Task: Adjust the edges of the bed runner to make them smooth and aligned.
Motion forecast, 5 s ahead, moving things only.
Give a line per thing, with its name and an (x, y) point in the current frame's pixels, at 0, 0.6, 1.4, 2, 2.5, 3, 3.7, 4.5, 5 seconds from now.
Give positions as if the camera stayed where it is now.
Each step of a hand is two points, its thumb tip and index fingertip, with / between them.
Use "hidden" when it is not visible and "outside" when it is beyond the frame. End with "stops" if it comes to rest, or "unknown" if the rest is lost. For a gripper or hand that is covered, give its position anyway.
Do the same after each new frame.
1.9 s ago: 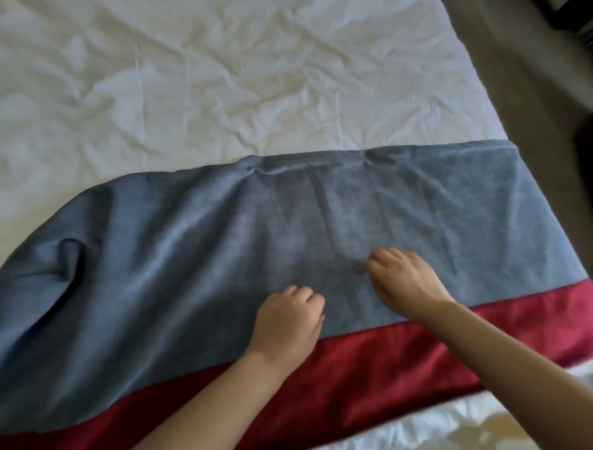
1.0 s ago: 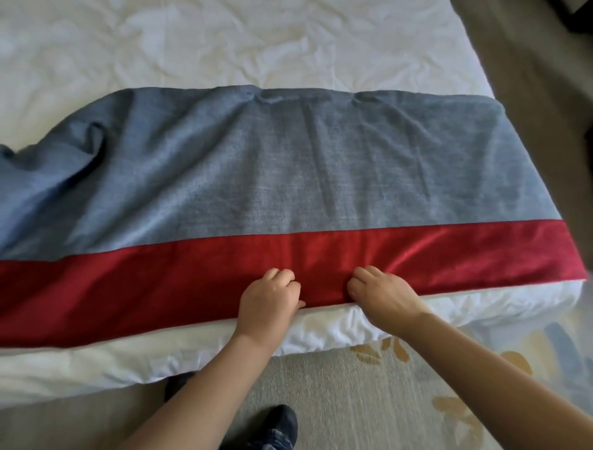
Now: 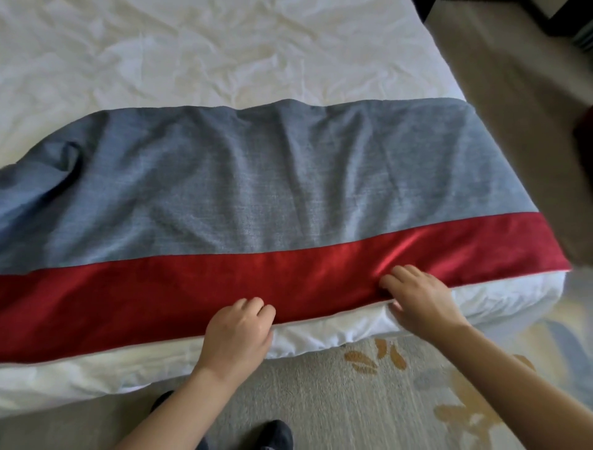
blue-gray bed runner with red stripe: (250, 218) (269, 216) (357, 208) (359, 211) (277, 214) (234, 220) (54, 223) (81, 207) (37, 189)
left hand: (259, 340)/(262, 338) (354, 309)/(354, 313) (487, 302)/(506, 301) (484, 295)/(500, 291) (335, 356)/(345, 348) (292, 345)/(298, 341) (15, 136)/(15, 138) (37, 159)/(39, 155) (4, 112)/(5, 130)
right hand: (395, 307)/(385, 292) (447, 302)/(435, 290) (559, 289)/(549, 285) (545, 282)/(541, 271) (414, 334)/(412, 333) (384, 323)/(380, 321) (80, 150)/(96, 127) (66, 136)/(59, 140) (35, 121)/(47, 131)

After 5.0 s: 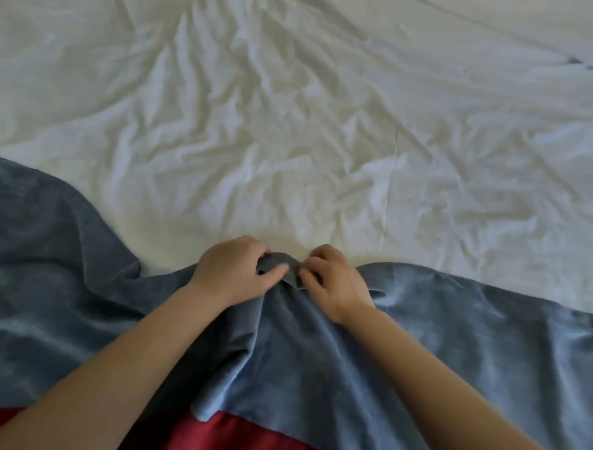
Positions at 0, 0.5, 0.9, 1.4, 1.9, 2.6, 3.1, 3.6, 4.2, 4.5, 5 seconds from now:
blue-gray bed runner with red stripe: (287, 357) (284, 349) (292, 336) (301, 338) (237, 336) (169, 314) (184, 302) (191, 301) (195, 301) (193, 312) (193, 312)
left hand: (283, 261)/(264, 262) (262, 247)/(263, 242) (253, 215)/(255, 218) (261, 216)/(244, 215) (133, 285)/(155, 283) (106, 201)/(114, 196) (148, 168)/(140, 191) (143, 172)/(134, 168) (153, 172)/(136, 155) (160, 124)/(156, 99) (102, 331)/(101, 279)
right hand: (302, 270)/(303, 276) (321, 243)/(323, 242) (339, 236)/(336, 243) (382, 242)/(376, 240) (217, 248)/(202, 238) (234, 242)/(228, 235) (229, 208)/(218, 209) (241, 194)/(240, 201) (271, 196)/(272, 185) (221, 148)/(246, 125) (155, 316)/(200, 288)

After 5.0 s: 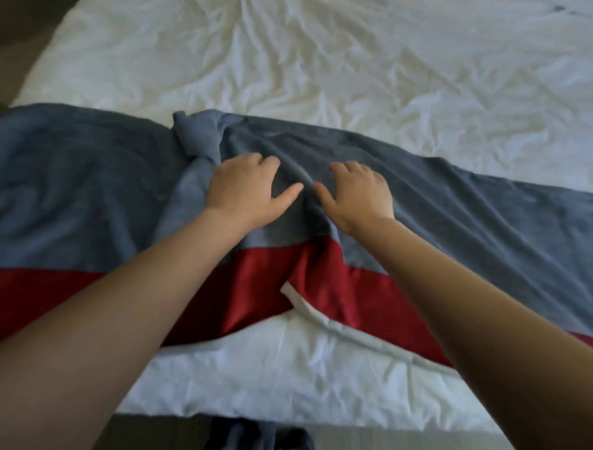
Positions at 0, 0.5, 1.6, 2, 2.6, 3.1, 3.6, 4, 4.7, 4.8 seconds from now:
blue-gray bed runner with red stripe: (296, 227) (298, 226) (271, 259) (180, 259) (80, 257) (47, 260) (30, 223) (50, 221) (111, 252) (103, 254)
left hand: (298, 185)/(270, 168) (248, 324)/(262, 294) (163, 350)/(181, 336) (73, 405)/(69, 325) outside outside outside outside outside outside
right hand: (318, 183)/(334, 172) (311, 331)/(313, 303) (272, 374)/(266, 361) (100, 362)/(80, 325) outside/(20, 330) outside outside outside (85, 176)/(58, 165) (81, 171)/(38, 156)

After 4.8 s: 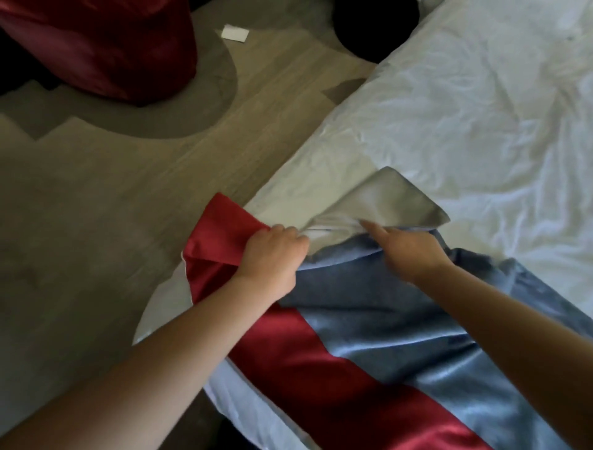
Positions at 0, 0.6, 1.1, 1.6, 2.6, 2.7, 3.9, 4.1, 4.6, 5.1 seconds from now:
blue-gray bed runner with red stripe: (394, 353) (349, 278) (285, 255) (298, 264) (355, 279) (355, 281) (411, 321) (424, 328) (411, 338) (411, 338)
left hand: (289, 258)/(300, 248) (222, 239)/(213, 229) (133, 229)/(145, 227) (165, 219)/(176, 213) (360, 150)/(359, 150) (360, 151)/(357, 150) (426, 194)/(421, 194) (424, 190)/(428, 191) (419, 293)/(421, 260) (307, 425)/(318, 380)
right hand: (388, 247)/(360, 215) (320, 171)/(309, 154) (229, 133)/(241, 145) (263, 171)/(244, 145) (418, 190)/(413, 190) (413, 189)/(408, 189) (520, 255)/(512, 256) (521, 255)/(512, 253) (458, 317)/(469, 294) (331, 441)/(350, 412)

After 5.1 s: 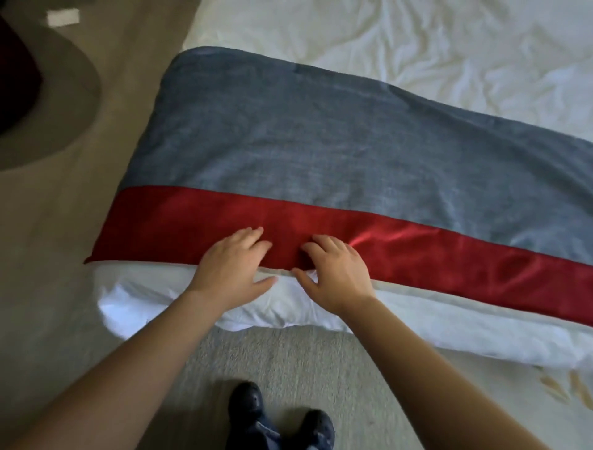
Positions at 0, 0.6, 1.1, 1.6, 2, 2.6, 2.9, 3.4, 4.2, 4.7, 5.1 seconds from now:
blue-gray bed runner with red stripe: (334, 186) (344, 189) (385, 196) (453, 212) (512, 222) (586, 239) outside outside (580, 212) outside outside
left hand: (274, 273)/(269, 240) (233, 293)/(244, 290) (298, 302)/(303, 295) (423, 319)/(440, 317) (495, 335)/(512, 334) outside/(592, 331) outside outside (559, 134)/(550, 137) (579, 136)/(568, 137) outside
right hand: (295, 270)/(304, 248) (334, 306)/(324, 295) (397, 320)/(395, 309) (499, 343)/(501, 332) (569, 339)/(562, 330) outside outside outside (589, 146)/(582, 148) outside outside

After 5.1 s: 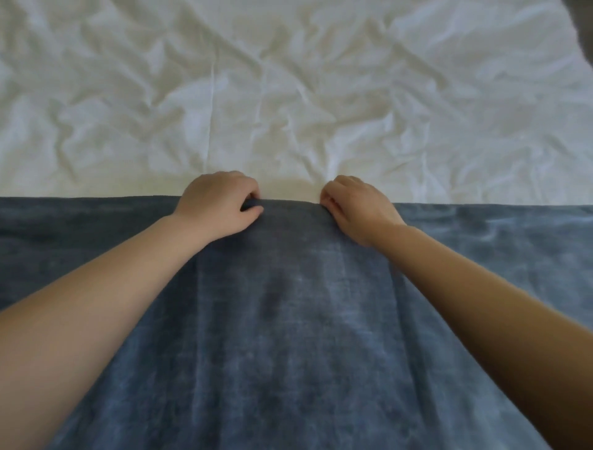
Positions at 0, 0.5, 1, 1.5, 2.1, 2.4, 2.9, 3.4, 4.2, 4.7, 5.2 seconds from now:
blue-gray bed runner with red stripe: (287, 325) (356, 325) (351, 316) (346, 308) (430, 312) (454, 314) (489, 312) (518, 310) (496, 306) (395, 312) (225, 321)
left hand: (262, 205)/(257, 201) (316, 202)/(312, 206) (328, 190)/(324, 196) (319, 191)/(314, 197) (374, 196)/(365, 203) (403, 199)/(404, 199) (463, 199)/(463, 199) (522, 196)/(513, 198) (485, 193)/(478, 199) (268, 184)/(275, 192) (162, 195)/(156, 195)
right hand: (325, 199)/(327, 204) (391, 195)/(385, 198) (412, 195)/(407, 199) (408, 195)/(410, 201) (443, 206)/(441, 204) (474, 193)/(469, 201) (519, 197)/(516, 201) outside/(585, 205) outside (455, 187)/(447, 189) (279, 198)/(284, 204)

